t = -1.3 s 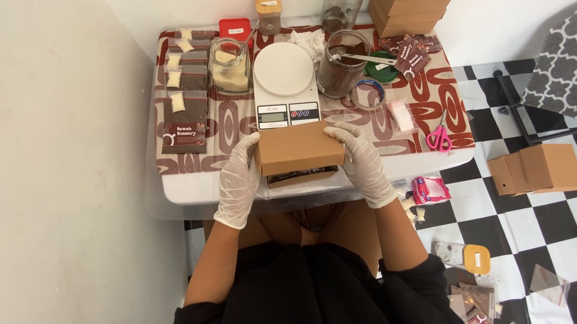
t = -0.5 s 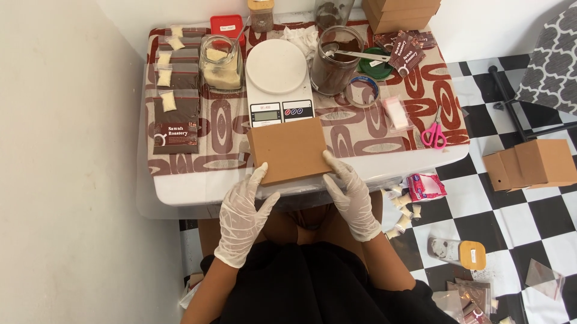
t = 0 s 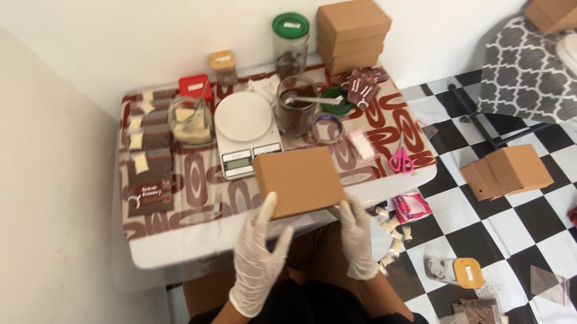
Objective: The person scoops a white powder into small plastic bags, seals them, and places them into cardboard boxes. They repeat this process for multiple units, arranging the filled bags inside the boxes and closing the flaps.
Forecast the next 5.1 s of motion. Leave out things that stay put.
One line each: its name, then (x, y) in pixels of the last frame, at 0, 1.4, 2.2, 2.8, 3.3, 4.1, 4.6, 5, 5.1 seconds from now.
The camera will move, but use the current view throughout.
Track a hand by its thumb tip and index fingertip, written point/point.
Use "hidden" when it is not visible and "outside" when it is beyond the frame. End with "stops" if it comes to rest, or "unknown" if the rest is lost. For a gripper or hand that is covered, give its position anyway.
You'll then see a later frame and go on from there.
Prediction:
brown cardboard box: (300, 182) outside outside outside outside outside outside hidden hidden
brown cardboard box: hidden hidden hidden hidden hidden (392, 169) (278, 201) (269, 205) (265, 201)
left hand: (289, 225)/(270, 197) (349, 133)/(340, 87) (362, 211)/(368, 174) (350, 201)/(355, 187) (351, 209)/(353, 198) (347, 217)/(314, 176) (272, 256)/(238, 206) (265, 232)/(236, 188) (256, 223)/(230, 180)
right hand: (343, 200)/(336, 190) (396, 95)/(392, 82) (463, 171)/(455, 165) (377, 113)/(389, 105) (405, 110)/(417, 104) (424, 210)/(418, 192) (264, 251)/(252, 252) (256, 274)/(245, 252) (266, 269)/(252, 252)

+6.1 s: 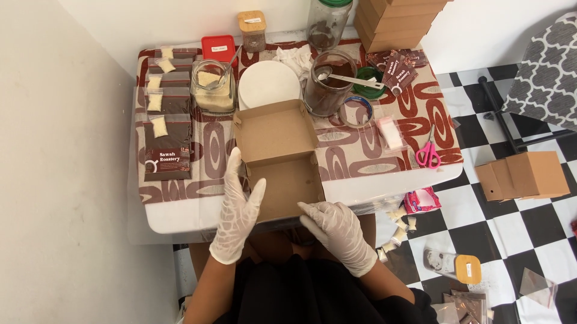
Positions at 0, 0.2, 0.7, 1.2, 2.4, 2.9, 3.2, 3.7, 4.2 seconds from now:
coffee packet with white sachet: (168, 149) (168, 149) (168, 149) (177, 145) (175, 177) (271, 162) (288, 180) (275, 181) (273, 189)
coffee packet with white sachet: (168, 104) (168, 104) (168, 104) (168, 104) (168, 104) (168, 104) (168, 104) (168, 104) (162, 122)
left hand: (261, 179)/(235, 148) (261, 181)/(238, 145) (229, 168)/(199, 135) (183, 143)/(137, 123) (176, 169)/(164, 152) (257, 183)/(250, 166) (268, 195)/(259, 190) (262, 188)/(255, 171) (188, 150)/(172, 134)
right hand: (305, 219)/(301, 204) (316, 190)/(324, 169) (324, 172)/(339, 137) (229, 238)/(210, 215) (216, 198)/(218, 154) (284, 161)/(274, 139) (293, 168)/(287, 158) (279, 193)/(289, 171) (251, 174)/(253, 159)

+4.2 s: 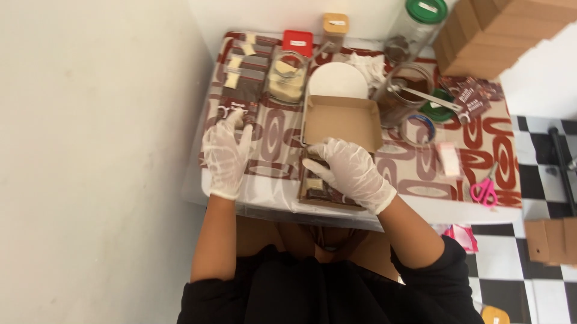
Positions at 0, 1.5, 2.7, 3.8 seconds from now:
brown cardboard box: (339, 148) (339, 148) (343, 164) (344, 183)
coffee packet with white sachet: (240, 99) (340, 177) (338, 186) hidden
left hand: (251, 130)/(242, 112) (312, 190)/(311, 167) (307, 135)/(300, 123) (300, 204)/(288, 165)
right hand: (306, 165)/(311, 152) (348, 159)/(331, 149) (378, 141)/(381, 133) (373, 197)/(384, 169)

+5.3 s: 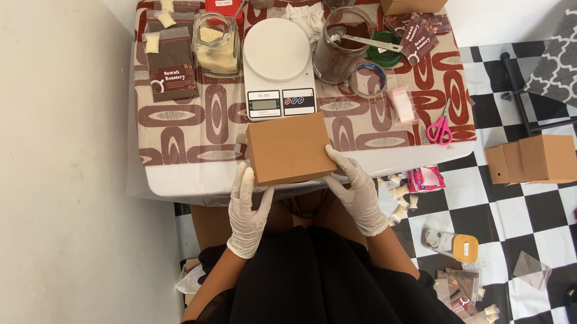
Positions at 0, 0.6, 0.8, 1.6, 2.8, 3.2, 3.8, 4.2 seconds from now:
brown cardboard box: (290, 149) (289, 150) (288, 149) (291, 147) outside outside hidden hidden
left hand: (270, 187)/(246, 168) (267, 193)/(238, 173) (264, 190)/(244, 175) (262, 179)/(257, 175) outside outside (364, 120)/(387, 79) (372, 203)/(395, 164)
right hand: (321, 179)/(329, 150) (318, 180)/(326, 151) (320, 178)/(326, 152) (319, 172)/(324, 149) outside outside (391, 140)/(396, 127) (408, 177)/(410, 170)

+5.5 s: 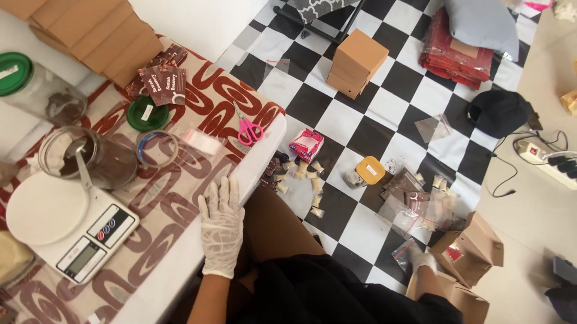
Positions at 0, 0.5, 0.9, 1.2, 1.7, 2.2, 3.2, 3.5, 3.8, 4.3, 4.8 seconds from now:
brown cardboard box: (467, 250) (460, 230) (454, 215) (449, 202) (203, 182) (91, 290) (88, 279) stops
red thank-you card: (453, 253) (453, 253) (453, 253) (453, 253) (453, 253) (406, 249) (202, 230) outside outside (140, 282) outside
left hand: (242, 209)/(234, 179) (243, 208)/(235, 179) (242, 208)/(235, 179) (244, 203)/(235, 177) (183, 284)/(140, 257) (77, 321)/(35, 321) outside (95, 323)/(25, 322) (119, 311)/(83, 286) outside outside

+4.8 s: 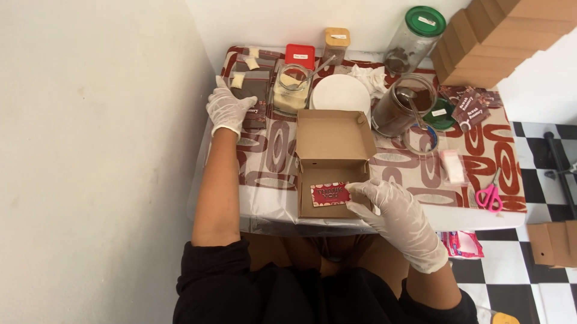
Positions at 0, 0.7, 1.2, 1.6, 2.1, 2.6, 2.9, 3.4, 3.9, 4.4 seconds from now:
coffee packet with white sachet: (252, 99) (251, 123) (342, 176) (337, 195) (327, 195) (327, 198) (327, 198) (327, 198) (327, 198) hidden
coffee packet with white sachet: (257, 66) (257, 66) (257, 66) (257, 66) (257, 66) (253, 78) (252, 79) (242, 102) (345, 165) (336, 195)
left hand: (256, 101)/(218, 78) (253, 114)/(239, 98) (316, 173)/(313, 170) (315, 202)/(307, 185) (306, 196)/(309, 174) (269, 87)/(236, 65) (262, 85)/(227, 61) (247, 101)/(225, 82) (317, 150)/(311, 143) (314, 206)/(304, 200)
right hand: (347, 205)/(349, 192) (308, 177)/(318, 129) (350, 174)/(342, 151) (341, 178)/(335, 174) (335, 180)/(337, 184) (343, 197)/(344, 176) (364, 205)/(360, 186) (337, 200)/(332, 176) (354, 178)/(356, 145) (338, 187)/(340, 178)

